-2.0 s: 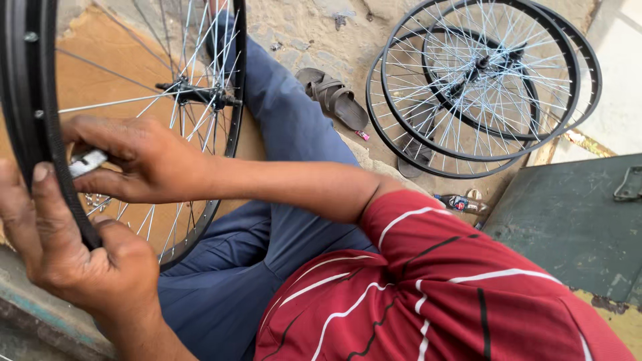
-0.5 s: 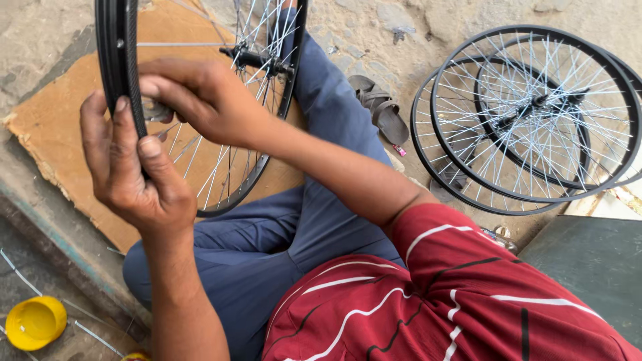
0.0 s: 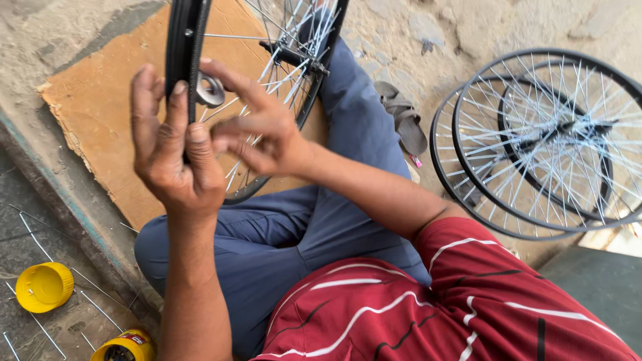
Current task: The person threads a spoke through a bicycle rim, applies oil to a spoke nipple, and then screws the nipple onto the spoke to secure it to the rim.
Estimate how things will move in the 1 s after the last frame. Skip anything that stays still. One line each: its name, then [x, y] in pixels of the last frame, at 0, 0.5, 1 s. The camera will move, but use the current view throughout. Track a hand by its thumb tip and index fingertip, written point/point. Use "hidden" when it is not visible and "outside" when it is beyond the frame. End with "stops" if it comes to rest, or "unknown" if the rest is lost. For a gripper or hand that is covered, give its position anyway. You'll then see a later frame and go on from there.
black spoked bicycle wheel: [263, 55] [259, 65] [252, 63]
round metal spoke wrench: [209, 90] [218, 72] [220, 85]
right hand: [221, 106]/[212, 81] [222, 69]/[208, 83] [208, 121]/[194, 99]

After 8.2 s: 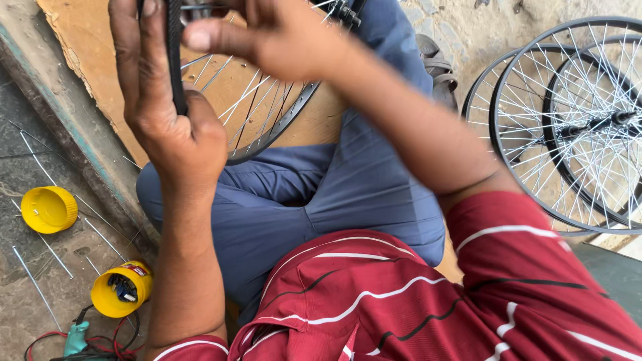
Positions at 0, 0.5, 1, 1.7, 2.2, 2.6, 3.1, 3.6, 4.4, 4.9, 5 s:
black spoked bicycle wheel: [266, 40] [267, 52] [248, 52] [303, 7] outside outside outside [312, 15] [282, 6] stops
round metal spoke wrench: [196, 12] hidden hidden [219, 37] [206, 25] [220, 39] [247, 27] [212, 64] [183, 21] [190, 39] [190, 37]
left hand: [176, 95]/[157, 23] [199, 84]/[174, 37] [169, 93]/[139, 42] [179, 101]/[159, 32] [179, 99]/[150, 21] [190, 110]/[165, 34] [206, 103]/[174, 40] [179, 118]/[155, 54] [162, 107]/[134, 38] [166, 106]/[135, 37] [163, 106]/[131, 30]

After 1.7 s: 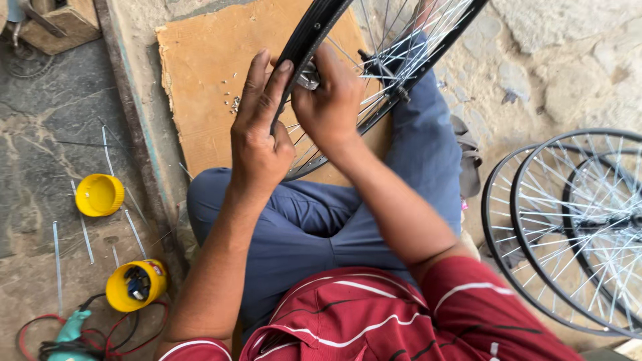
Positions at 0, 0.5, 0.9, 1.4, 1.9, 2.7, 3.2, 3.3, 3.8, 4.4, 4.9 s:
black spoked bicycle wheel: [376, 65] [367, 53] [381, 44] [365, 48] [385, 69] [363, 62] [368, 63] [366, 62] [363, 63] [357, 67] [377, 55]
round metal spoke wrench: [308, 77] [309, 66] [312, 78] [332, 73] [307, 91] [287, 63] [292, 74] [294, 73] [291, 65] [297, 49] [366, 35]
left hand: [266, 117]/[279, 65] [269, 115]/[279, 57] [274, 124]/[286, 66] [288, 121]/[291, 70] [265, 128]/[277, 77] [253, 119]/[264, 66] [258, 118]/[267, 65] [257, 117]/[266, 60] [258, 117]/[263, 58] [265, 118]/[268, 52] [299, 126]/[307, 71]
right hand: [295, 68]/[302, 46] [298, 62]/[312, 50] [311, 90]/[300, 75] [324, 76]/[346, 43] [312, 82]/[293, 64] [280, 86]/[267, 36] [290, 88]/[290, 81] [289, 85]/[294, 65] [284, 84]/[276, 65] [281, 66]/[294, 46] [368, 39]/[368, 26]

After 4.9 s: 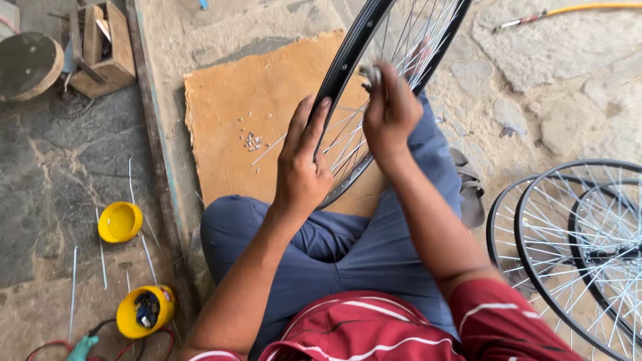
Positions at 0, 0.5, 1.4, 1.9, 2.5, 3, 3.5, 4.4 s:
black spoked bicycle wheel: [381, 90] [397, 96] [401, 98] [405, 100] [403, 98] [403, 92] [407, 96] [404, 108]
round metal spoke wrench: [372, 76] [360, 93] [339, 124] [330, 136] [339, 128] [334, 132] [354, 105] [340, 116]
left hand: [314, 149]/[324, 101] [312, 152]/[326, 106] [309, 156]/[328, 110] [303, 158]/[322, 118] [309, 157]/[331, 119] [306, 156]/[327, 117] [331, 154]/[332, 118] [313, 147]/[336, 101]
right hand: [374, 80]/[374, 69] [339, 112]/[334, 100] [332, 138]/[336, 128] [330, 152]/[321, 140] [337, 132]/[327, 134] [330, 140]/[328, 135] [357, 111]/[359, 98] [324, 126]/[335, 102]

